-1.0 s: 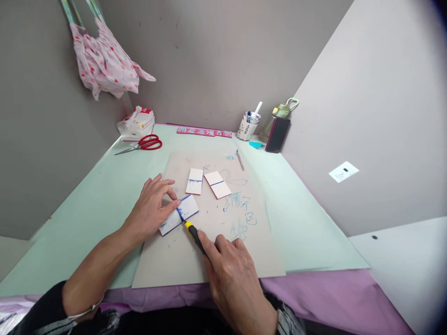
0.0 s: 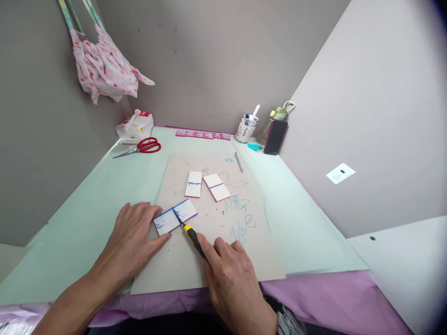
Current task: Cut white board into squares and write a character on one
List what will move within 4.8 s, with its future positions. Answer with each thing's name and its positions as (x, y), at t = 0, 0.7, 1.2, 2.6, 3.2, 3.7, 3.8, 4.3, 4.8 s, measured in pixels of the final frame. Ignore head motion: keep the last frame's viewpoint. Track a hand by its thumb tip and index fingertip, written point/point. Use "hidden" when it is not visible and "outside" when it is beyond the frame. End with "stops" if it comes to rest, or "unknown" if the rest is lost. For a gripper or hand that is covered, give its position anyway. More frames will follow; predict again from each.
yellow and black utility knife: (194, 237) (194, 237) (193, 237) (198, 249) (246, 205) (238, 196) stops
white board piece with blue edges: (175, 217) (171, 223) (166, 225) (172, 240) (161, 236) (162, 237) (161, 237) (163, 234) (182, 212)
left hand: (165, 230)/(162, 215) (166, 228)/(163, 220) (163, 225)/(161, 222) (169, 243)/(175, 243) (159, 228)/(162, 220) (158, 232)/(160, 227) (159, 237)/(158, 234) (155, 238)/(154, 229) (183, 224)/(185, 196)
right hand: (214, 261)/(198, 233) (212, 260)/(198, 232) (212, 259)/(199, 232) (217, 280)/(203, 247) (253, 219)/(250, 202) (236, 206)/(239, 189) (238, 205)/(237, 190) stops

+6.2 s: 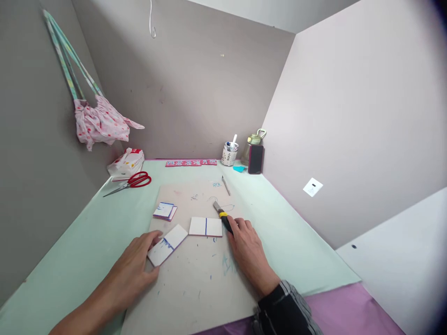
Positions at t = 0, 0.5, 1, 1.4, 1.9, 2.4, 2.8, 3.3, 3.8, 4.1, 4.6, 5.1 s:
yellow and black utility knife: (226, 221) (217, 278) (186, 279) (184, 280) (182, 279) (183, 280) (183, 281) stops
white board piece with smudged blue line: (168, 245) (166, 265) stops
left hand: (156, 260)/(162, 234) (159, 276)/(159, 268) (158, 273)/(159, 268) (159, 272)/(158, 266) (159, 271)/(159, 267) (160, 270)/(160, 267) (160, 269)/(161, 270) stops
right hand: (234, 233)/(227, 218) (226, 260)/(213, 251) (201, 304)/(187, 270) (200, 307)/(186, 268) (200, 310)/(183, 274) (202, 318)/(182, 270) (205, 324)/(182, 272) (208, 326)/(182, 271) (207, 322)/(181, 272) (208, 318)/(181, 272) (208, 322)/(182, 275) (208, 321)/(183, 276)

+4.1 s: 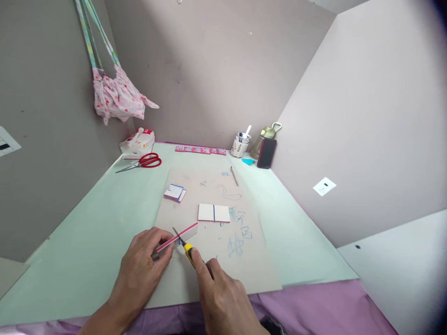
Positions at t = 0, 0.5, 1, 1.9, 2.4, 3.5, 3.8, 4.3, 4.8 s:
yellow and black utility knife: (192, 258) (191, 258) (192, 259) (192, 259) (193, 260) (193, 259) (194, 259) (193, 259) (197, 266)
left hand: (172, 242)/(171, 246) (173, 241)/(171, 245) (173, 241)/(170, 245) (180, 238)/(177, 235) (180, 230)/(176, 233) (165, 248)/(165, 235) (166, 248)/(164, 234) (165, 248)/(159, 239) (164, 251)/(159, 239)
right hand: (213, 290)/(191, 248) (214, 293)/(191, 251) (214, 292)/(192, 252) (211, 292)/(191, 251) (211, 292)/(193, 254) (210, 289)/(192, 249) (210, 289)/(192, 249) (211, 292)/(192, 251) (214, 299)/(197, 256)

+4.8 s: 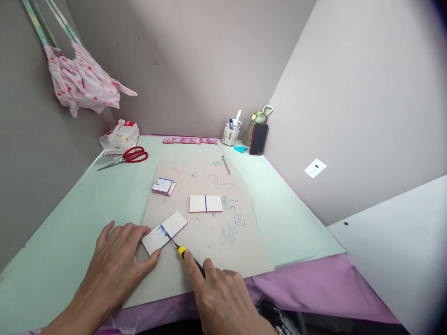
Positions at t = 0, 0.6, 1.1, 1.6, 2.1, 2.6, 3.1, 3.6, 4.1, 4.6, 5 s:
yellow and black utility knife: (189, 258) (193, 262) (198, 264) (241, 216) (241, 217) (241, 217) (243, 217) (201, 250) (185, 246) stops
white board piece with smudged blue line: (164, 233) (164, 233) (151, 236) (154, 247) (172, 223) (165, 183) (161, 183) stops
white board square: hidden hidden (175, 224) (175, 224) (181, 222) (167, 186) (162, 186) stops
white board piece with straight blue line: (205, 203) (205, 203) (205, 203) (205, 203) (205, 203) (205, 203) (205, 205) (166, 229) stops
left hand: (154, 247)/(149, 235) (154, 246)/(149, 234) (153, 243)/(145, 234) (140, 256)/(154, 238) (173, 229)/(175, 208) (169, 186)/(172, 171) (195, 207)/(194, 202) (155, 238)/(149, 233) (159, 235)/(157, 234) (161, 235)/(159, 237) (162, 235)/(159, 238)
right hand: (207, 287)/(187, 249) (216, 293)/(193, 254) (218, 289)/(198, 258) (245, 217)/(242, 203) (245, 217)/(241, 204) (246, 217)/(241, 203) (246, 217)/(241, 203) (215, 269)/(203, 240) (198, 270)/(184, 238) (201, 277)/(185, 237) (211, 286)/(185, 242)

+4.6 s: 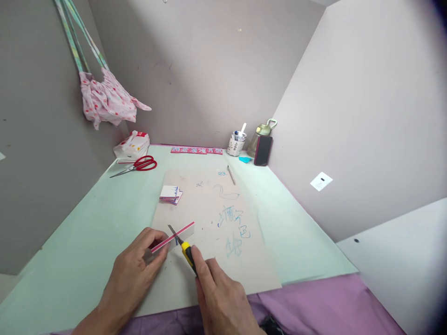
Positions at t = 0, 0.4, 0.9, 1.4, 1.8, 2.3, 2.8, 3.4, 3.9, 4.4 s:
left hand: (168, 243)/(166, 245) (169, 243)/(166, 246) (169, 243)/(167, 246) (169, 243)/(167, 247) (169, 239)/(166, 235) (175, 222)/(172, 213) (175, 222)/(173, 215) (176, 224)/(173, 217) (176, 225)/(174, 218) (176, 225)/(174, 221)
right hand: (206, 291)/(192, 247) (216, 300)/(191, 252) (213, 298)/(190, 250) (211, 293)/(188, 251) (214, 296)/(190, 251) (208, 300)/(190, 249) (208, 297)/(190, 248) (207, 301)/(189, 250) (211, 297)/(191, 251) (213, 297)/(190, 251)

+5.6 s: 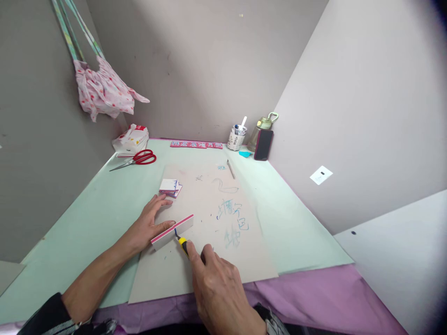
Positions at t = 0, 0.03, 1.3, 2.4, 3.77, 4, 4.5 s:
yellow and black utility knife: (186, 249) (186, 250) (187, 249) (186, 248) (188, 251) (187, 252) (213, 244)
white board piece with straight blue line: (173, 232) (173, 232) (174, 228) (169, 226) (165, 226) (152, 226) (133, 223)
left hand: (175, 219)/(172, 204) (175, 219)/(172, 204) (174, 215)/(169, 219) (160, 238)/(156, 215) (156, 236)/(151, 217) (149, 229)/(144, 215) (117, 218)/(134, 213)
right hand: (206, 276)/(188, 242) (207, 276)/(188, 242) (205, 272)/(189, 242) (203, 270)/(187, 239) (206, 269)/(190, 244) (204, 262)/(190, 246) (221, 249)/(211, 232)

